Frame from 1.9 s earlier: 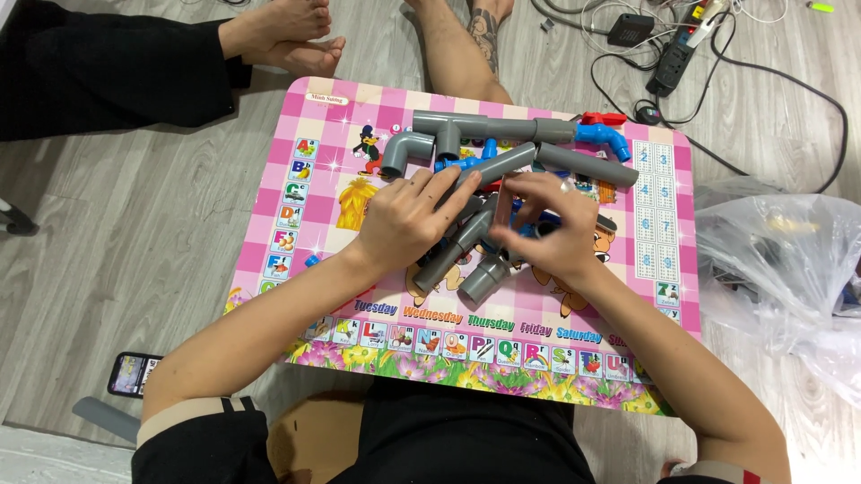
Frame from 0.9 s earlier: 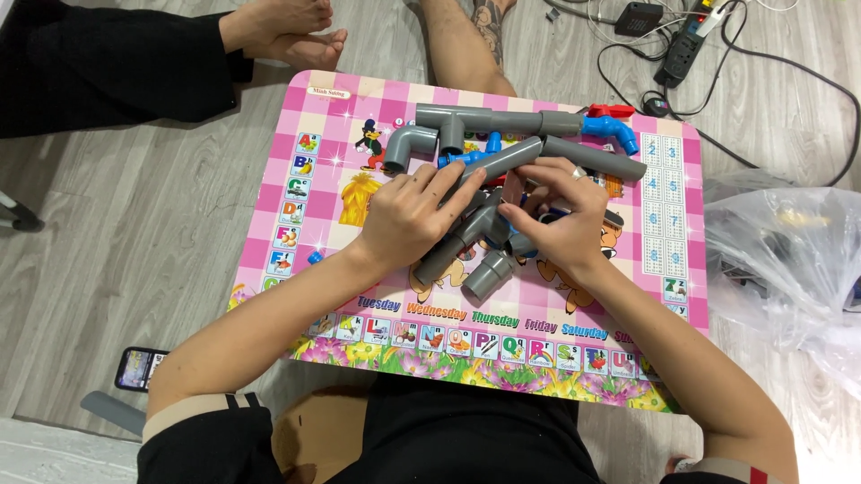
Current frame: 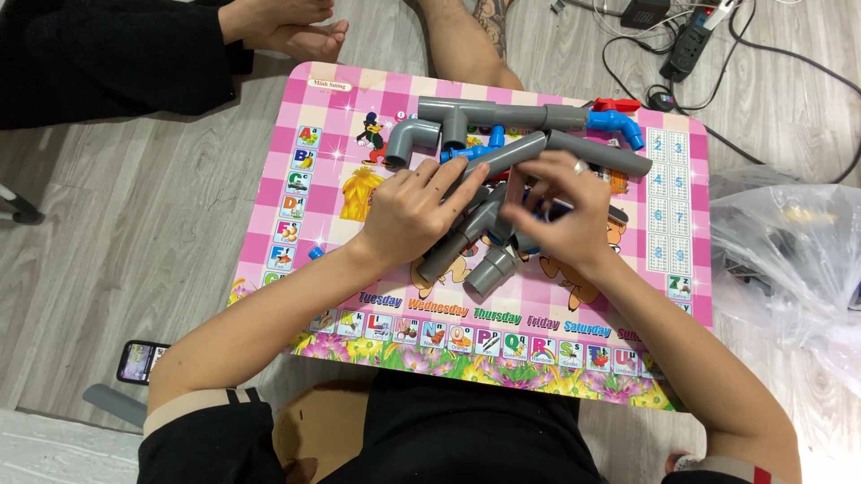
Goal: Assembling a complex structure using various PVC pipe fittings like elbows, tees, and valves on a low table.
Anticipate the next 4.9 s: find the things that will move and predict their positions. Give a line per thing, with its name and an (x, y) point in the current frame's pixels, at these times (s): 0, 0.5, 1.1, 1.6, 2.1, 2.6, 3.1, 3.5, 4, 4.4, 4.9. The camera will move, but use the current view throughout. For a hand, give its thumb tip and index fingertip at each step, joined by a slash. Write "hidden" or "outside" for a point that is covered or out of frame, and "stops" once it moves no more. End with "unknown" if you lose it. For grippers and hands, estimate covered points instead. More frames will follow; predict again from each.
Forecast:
brown sanding block: (514, 191) (514, 184) (513, 187) (510, 191) (511, 197) (510, 201) (528, 196) (522, 196) (533, 196) stops
left hand: (470, 186)/(487, 164) (468, 185)/(485, 161) (468, 186)/(486, 163) (468, 182)/(483, 157) (469, 179)/(482, 153) (475, 183)/(482, 154) (471, 178)/(480, 154) (472, 176)/(481, 153) (467, 174)/(466, 134) (474, 179)/(474, 141) (474, 181)/(477, 145)
right hand: (498, 206)/(520, 165) (499, 195)/(525, 154) (495, 199)/(527, 156) (495, 210)/(520, 162) (495, 216)/(518, 169) (494, 218)/(518, 173) (507, 216)/(533, 163) (508, 213)/(523, 170) (512, 211)/(541, 165) (511, 207)/(517, 171) (527, 221)/(521, 174)

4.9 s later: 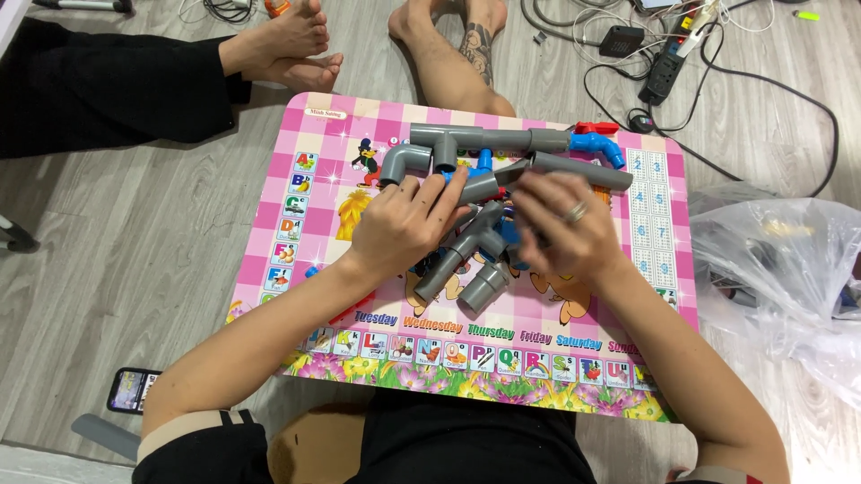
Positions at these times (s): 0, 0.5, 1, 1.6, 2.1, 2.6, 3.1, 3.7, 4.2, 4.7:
gray PVC pipe with cut-away end: (471, 190) (462, 189) (457, 199) (431, 195) (431, 195) (431, 195) (433, 196) (461, 190) (449, 215) (450, 217)
brown sanding block: (521, 210) (525, 209) (520, 217) (520, 217) (520, 217) (520, 217) (516, 232) (536, 202) (509, 218) (518, 215)
left hand: (464, 198)/(466, 164) (458, 198)/(448, 170) (450, 210)/(443, 188) (447, 274)/(501, 247) (452, 278)/(486, 263) (423, 284)/(454, 275) (436, 210)/(437, 181) (444, 203)/(455, 177) (459, 208)/(474, 198) (465, 222)/(479, 205)
right hand: (515, 236)/(509, 191) (523, 220)/(514, 193) (579, 160)/(568, 161) (552, 174)/(558, 138) (545, 176)/(553, 139) (546, 189)/(546, 157) (505, 250)/(516, 222) (522, 224)/(528, 181) (496, 237)/(500, 211) (506, 234)/(518, 202)

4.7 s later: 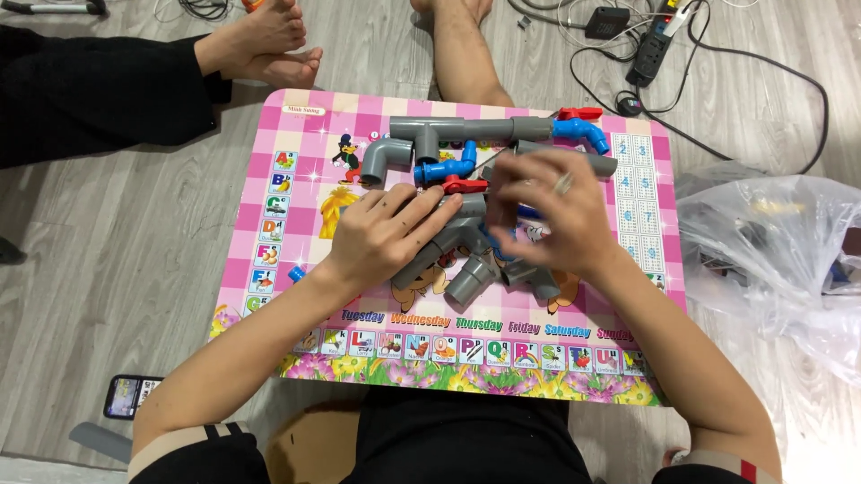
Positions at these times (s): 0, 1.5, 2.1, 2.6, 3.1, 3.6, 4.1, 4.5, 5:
gray PVC pipe with cut-away end: (428, 210) (437, 200) (437, 206) (437, 206) (439, 208) (447, 199) (447, 194) (443, 206) (440, 194)
brown sanding block: (499, 204) (521, 178) (503, 220) (512, 210) (517, 196) (534, 178) (526, 184) (493, 206) (531, 171)
left hand: (446, 214)/(458, 196) (429, 196)/(452, 186) (435, 201)/(457, 189) (436, 206)/(458, 192) (441, 207)/(462, 199) (435, 200)/(457, 185) (429, 197)/(447, 181) (436, 204)/(448, 193) (428, 200)/(438, 179)
right hand: (488, 225)/(499, 191) (505, 203)/(523, 169) (494, 252)/(503, 216) (497, 242)/(514, 205) (503, 229)/(517, 194) (518, 211)/(541, 179) (511, 218)/(533, 185) (476, 224)/(482, 200) (508, 191)/(526, 158)

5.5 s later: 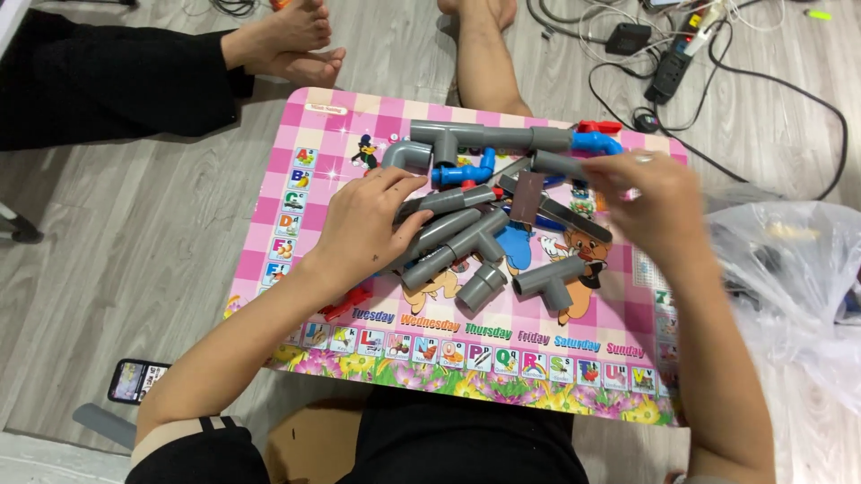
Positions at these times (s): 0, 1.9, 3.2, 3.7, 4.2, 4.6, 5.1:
gray PVC pipe with cut-away end: (433, 204) (434, 214) (434, 214) (443, 208) (438, 201) (452, 207) (455, 207)
left hand: (422, 211)/(423, 179) (295, 348)/(292, 332) (180, 204)/(191, 215) (422, 200)/(424, 177) (438, 222)/(425, 198) (444, 233)/(435, 199) (437, 230)/(443, 191)
right hand: (598, 179)/(588, 161) (603, 405)/(624, 389) (751, 302)/(760, 270) (510, 191)/(495, 189) (491, 201)/(492, 193) (500, 203)/(497, 190) (508, 197)/(486, 184)

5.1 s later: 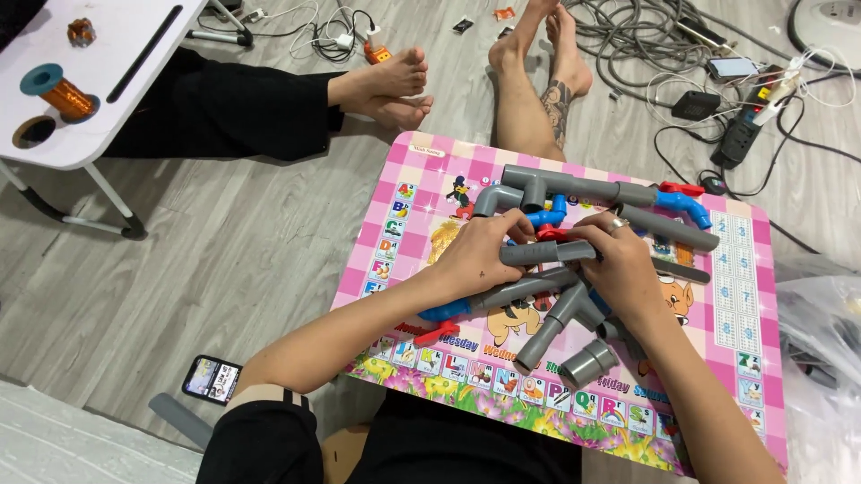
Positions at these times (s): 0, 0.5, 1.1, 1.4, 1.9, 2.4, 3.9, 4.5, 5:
gray PVC pipe with cut-away end: (525, 253) (502, 242) (453, 199) (448, 177) (509, 216) (533, 250) (515, 201) stops
long metal file with black handle: hidden (553, 248) (528, 225) (530, 212) (601, 164) (635, 163) (545, 221) stops
short gray PVC coupling: (588, 364) (588, 364) (588, 364) (621, 420) (642, 283) hidden hidden hidden hidden
left hand: (520, 274)/(530, 239) (508, 272)/(514, 248) (459, 223)/(485, 209) (446, 194)/(473, 184) (538, 241)/(546, 215) (548, 269)/(552, 247) (516, 216)/(507, 186) stops
right hand: (582, 250)/(565, 236) (581, 246)/(570, 242) (657, 301)/(644, 288) (637, 450)/(617, 405) (637, 309)/(638, 275) (574, 264)/(568, 255) (581, 275)/(574, 242) stops

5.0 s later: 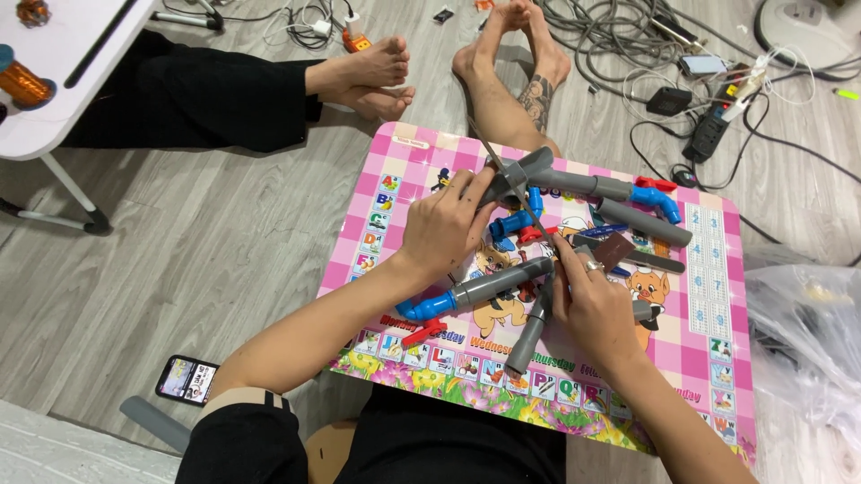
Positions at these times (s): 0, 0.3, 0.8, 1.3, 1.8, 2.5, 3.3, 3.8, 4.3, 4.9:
left hand: (494, 201)/(492, 168) (496, 202)/(490, 174) (495, 201)/(490, 176) (494, 198)/(488, 176) (494, 198)/(488, 176) (495, 199)/(487, 178) (491, 200)/(484, 161) (492, 194)/(498, 147) (496, 196)/(500, 149) (498, 197)/(504, 150)

